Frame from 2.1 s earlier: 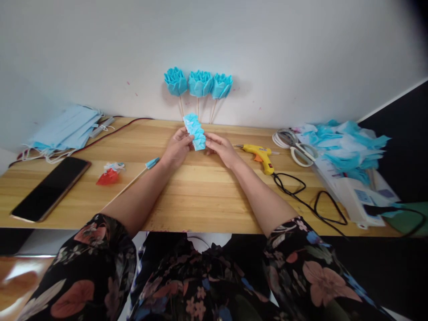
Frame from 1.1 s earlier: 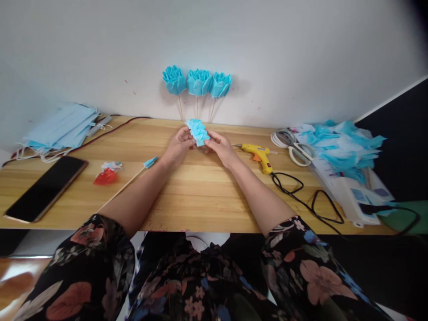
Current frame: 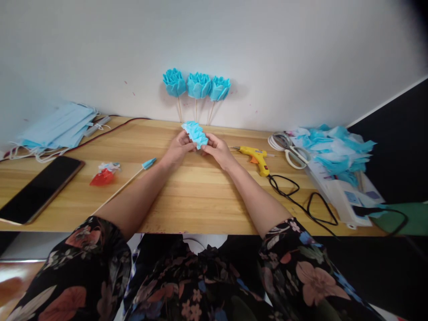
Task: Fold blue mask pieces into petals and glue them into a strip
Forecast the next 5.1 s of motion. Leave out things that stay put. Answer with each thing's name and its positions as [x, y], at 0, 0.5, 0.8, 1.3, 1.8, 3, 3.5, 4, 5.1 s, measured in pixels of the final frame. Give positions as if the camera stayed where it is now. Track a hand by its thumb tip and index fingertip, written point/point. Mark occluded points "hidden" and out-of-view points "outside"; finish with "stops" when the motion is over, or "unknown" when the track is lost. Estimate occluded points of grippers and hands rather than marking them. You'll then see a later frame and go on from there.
blue folded petal strip: [196, 135] [196, 136] [197, 136] [200, 137] [198, 136] [200, 141] [199, 146] [200, 153] [200, 156]
left hand: [199, 144]/[198, 131] [199, 145]/[198, 132] [200, 146]/[199, 134] [200, 143]/[198, 135] [200, 145]/[197, 137] [198, 143]/[197, 135] [195, 133]/[193, 139] [200, 142]/[197, 144] [198, 140]/[195, 145]
right hand: [199, 146]/[197, 136] [203, 141]/[200, 134] [205, 141]/[200, 135] [202, 143]/[200, 136] [202, 145]/[199, 140] [203, 141]/[201, 141] [199, 146]/[198, 143] [205, 137]/[201, 134] [206, 135]/[201, 132]

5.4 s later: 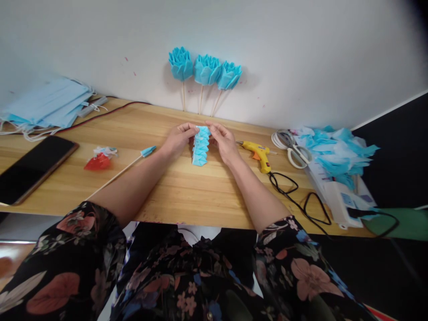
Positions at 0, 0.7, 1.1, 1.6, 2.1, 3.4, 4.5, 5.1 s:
blue folded petal strip: [201, 146] [201, 146] [202, 145] [202, 145] [204, 141] [204, 136] [204, 130] [203, 130]
right hand: [210, 126]/[204, 123] [205, 131]/[202, 124] [207, 128]/[204, 123] [205, 132]/[203, 124] [208, 128]/[204, 123] unknown

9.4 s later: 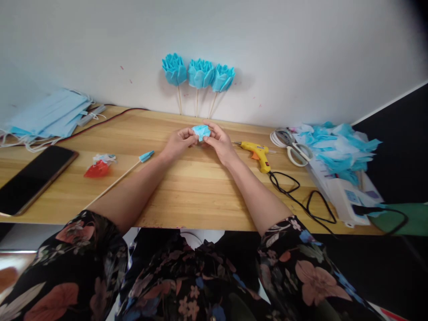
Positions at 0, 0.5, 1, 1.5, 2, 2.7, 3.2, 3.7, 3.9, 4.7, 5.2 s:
blue folded petal strip: [201, 132] [198, 128] [200, 137] [200, 137] [202, 135] [176, 118] [181, 123] [180, 124] [182, 128] stops
left hand: [200, 138]/[195, 139] [199, 139]/[198, 142] [184, 139]/[193, 134] [183, 135]/[191, 129] [185, 127]/[187, 125] [174, 110]/[172, 102] [179, 117]/[176, 106] [179, 115]/[178, 107] [183, 120]/[180, 113] [185, 123]/[181, 119] [185, 123]/[182, 117]
right hand: [201, 137]/[201, 123] [207, 131]/[206, 122] [212, 134]/[206, 131] [217, 128]/[213, 134] [207, 130]/[205, 132] [196, 147]/[200, 130] [216, 269]/[202, 233] [239, 180]/[229, 173] [218, 149]/[209, 146] [218, 148]/[205, 145] [214, 149]/[202, 150]

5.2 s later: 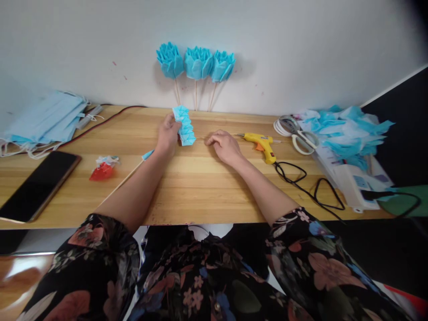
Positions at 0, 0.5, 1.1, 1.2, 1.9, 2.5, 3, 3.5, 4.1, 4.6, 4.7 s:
blue folded petal strip: [185, 126] [184, 127] [184, 126] [184, 126] [184, 126] [184, 126] [185, 127] [185, 127] [188, 129] [192, 136] [193, 137]
right hand: [216, 143]/[204, 145] [210, 144]/[198, 148] [211, 145]/[198, 145] [210, 145]/[198, 147] [211, 145]/[197, 145] [212, 148]/[198, 143] [209, 137]/[215, 136] [205, 140]/[212, 143] [221, 122]/[229, 134] [223, 119]/[221, 135] [220, 120]/[216, 135]

